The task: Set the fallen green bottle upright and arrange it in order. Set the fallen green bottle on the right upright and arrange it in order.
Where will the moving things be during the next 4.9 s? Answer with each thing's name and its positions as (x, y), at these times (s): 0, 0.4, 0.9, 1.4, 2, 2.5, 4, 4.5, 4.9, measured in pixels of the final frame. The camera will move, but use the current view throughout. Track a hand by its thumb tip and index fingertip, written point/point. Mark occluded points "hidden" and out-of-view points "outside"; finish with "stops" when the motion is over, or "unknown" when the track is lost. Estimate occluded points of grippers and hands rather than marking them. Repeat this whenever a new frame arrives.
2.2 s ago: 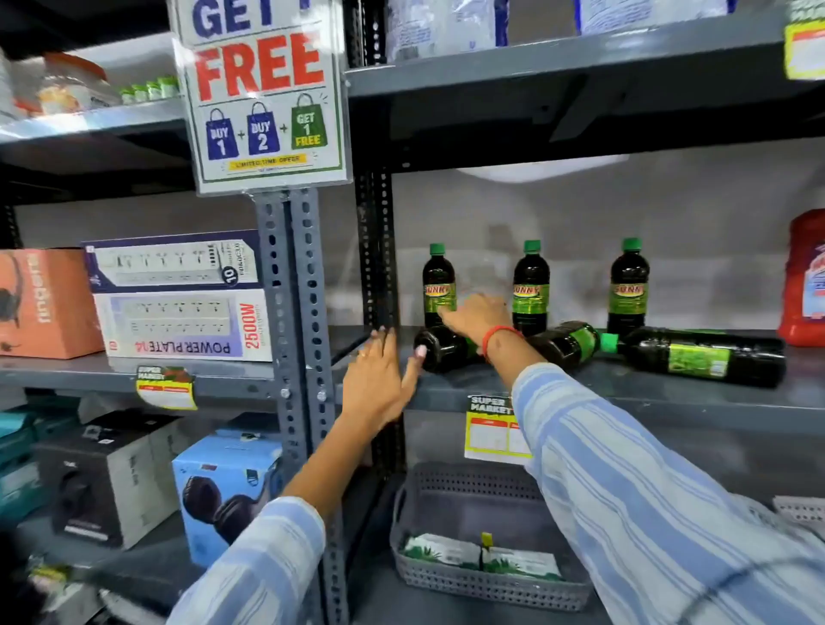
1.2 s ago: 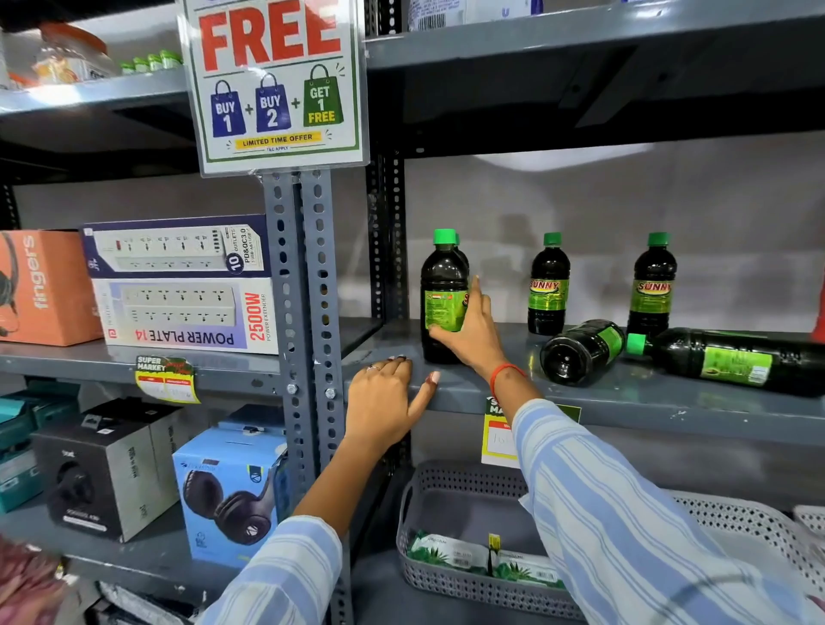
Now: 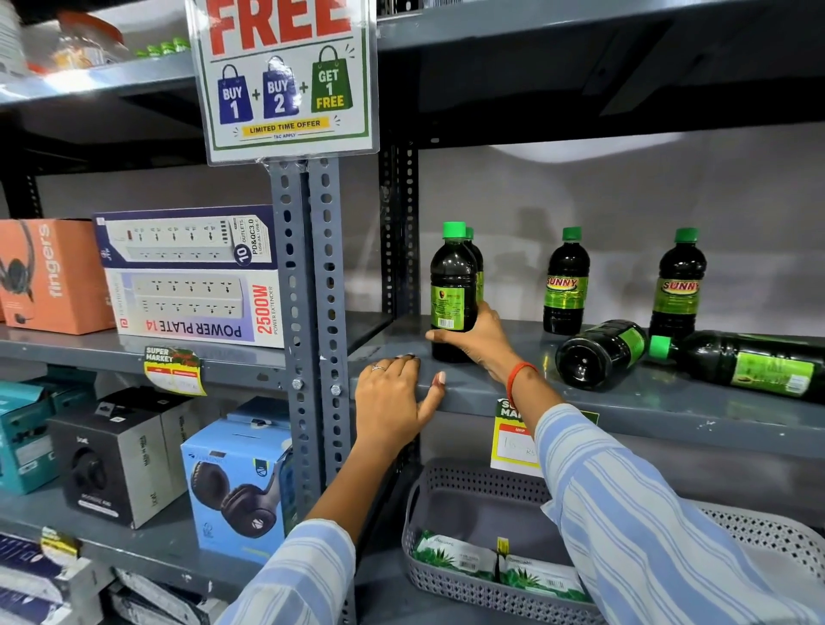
dark Sunny bottle with green cap: (452, 295) (450, 295) (449, 294) (429, 300) stops
dark Sunny bottle with green cap: (602, 353) (602, 353) (602, 353) (602, 353) (602, 353) (595, 351) (568, 301) (562, 303) (559, 306)
left hand: (434, 373)/(411, 372) (435, 374)/(411, 374) (429, 371)/(409, 373) (429, 372)/(389, 332) (545, 380)/(511, 386) (565, 388)/(520, 385) (555, 388)/(514, 380) (559, 386)/(513, 381) (570, 381)/(517, 332)
right hand: (421, 336)/(456, 309) (416, 338)/(460, 307) (422, 337)/(455, 307) (416, 351)/(429, 325) (589, 318)/(619, 320) (568, 317)/(602, 326) (540, 345)/(560, 317) (553, 353)/(556, 322) (567, 328)/(568, 312)

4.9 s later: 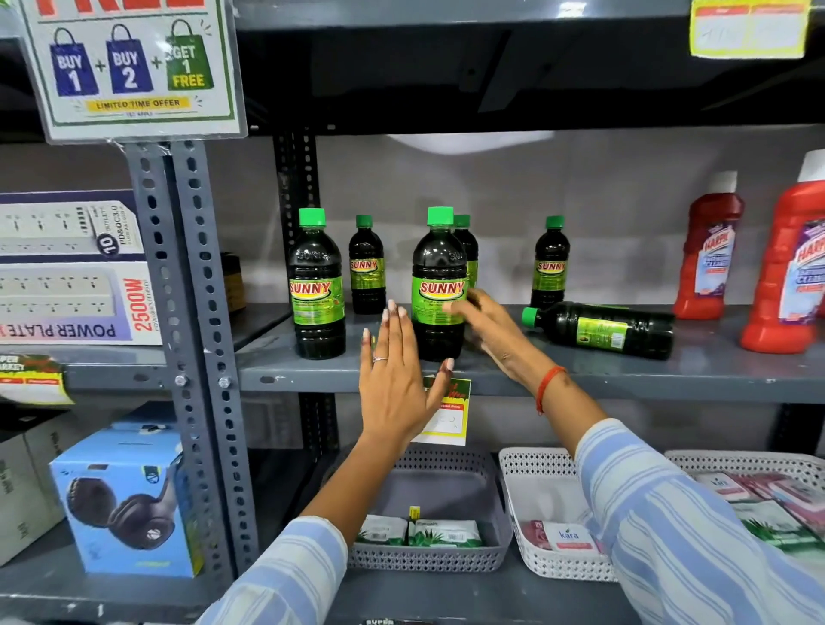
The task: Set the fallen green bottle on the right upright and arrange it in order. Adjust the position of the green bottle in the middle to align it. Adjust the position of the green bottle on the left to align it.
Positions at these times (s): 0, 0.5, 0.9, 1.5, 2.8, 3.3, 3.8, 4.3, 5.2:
dark Sunny bottle with green cap: (440, 287) (435, 289) (435, 289) (435, 289) (435, 289) (435, 289) (435, 289) (435, 289) (467, 288)
dark Sunny bottle with green cap: (602, 330) (589, 325) (579, 298) (578, 287) (571, 290) (603, 289) (605, 289) stops
left hand: (447, 354)/(403, 314) (560, 353)/(522, 355) (566, 355)/(529, 376) (565, 355)/(523, 370) (575, 347)/(542, 334) (611, 346)/(584, 334) (616, 346)/(588, 331) (611, 347)/(582, 324) (476, 330)/(457, 309)
right hand: (444, 307)/(448, 293) (584, 350)/(596, 308) (572, 322)/(586, 294) (550, 316)/(581, 292) (565, 331)/(566, 311) (608, 335)/(598, 317) (612, 334)/(604, 313) (606, 336)/(610, 310) (471, 334)/(476, 314)

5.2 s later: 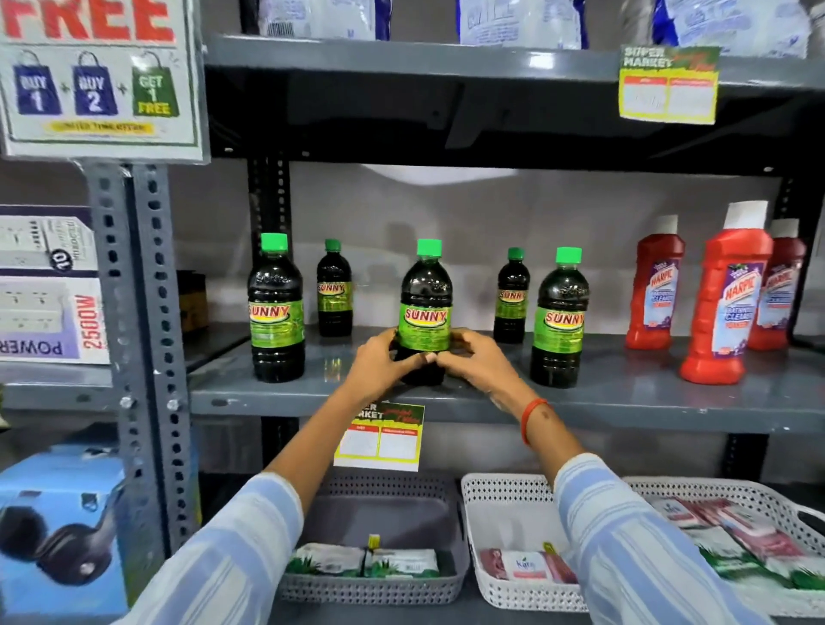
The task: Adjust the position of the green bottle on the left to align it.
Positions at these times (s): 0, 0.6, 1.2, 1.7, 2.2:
left hand: (431, 356)/(415, 335) (439, 356)/(425, 340) (425, 340)/(389, 319) (287, 354)/(267, 344) (295, 349)/(279, 343)
right hand: (426, 360)/(434, 340) (440, 363)/(441, 337) (433, 354)/(451, 319) (292, 355)/(296, 341) (305, 349)/(305, 341)

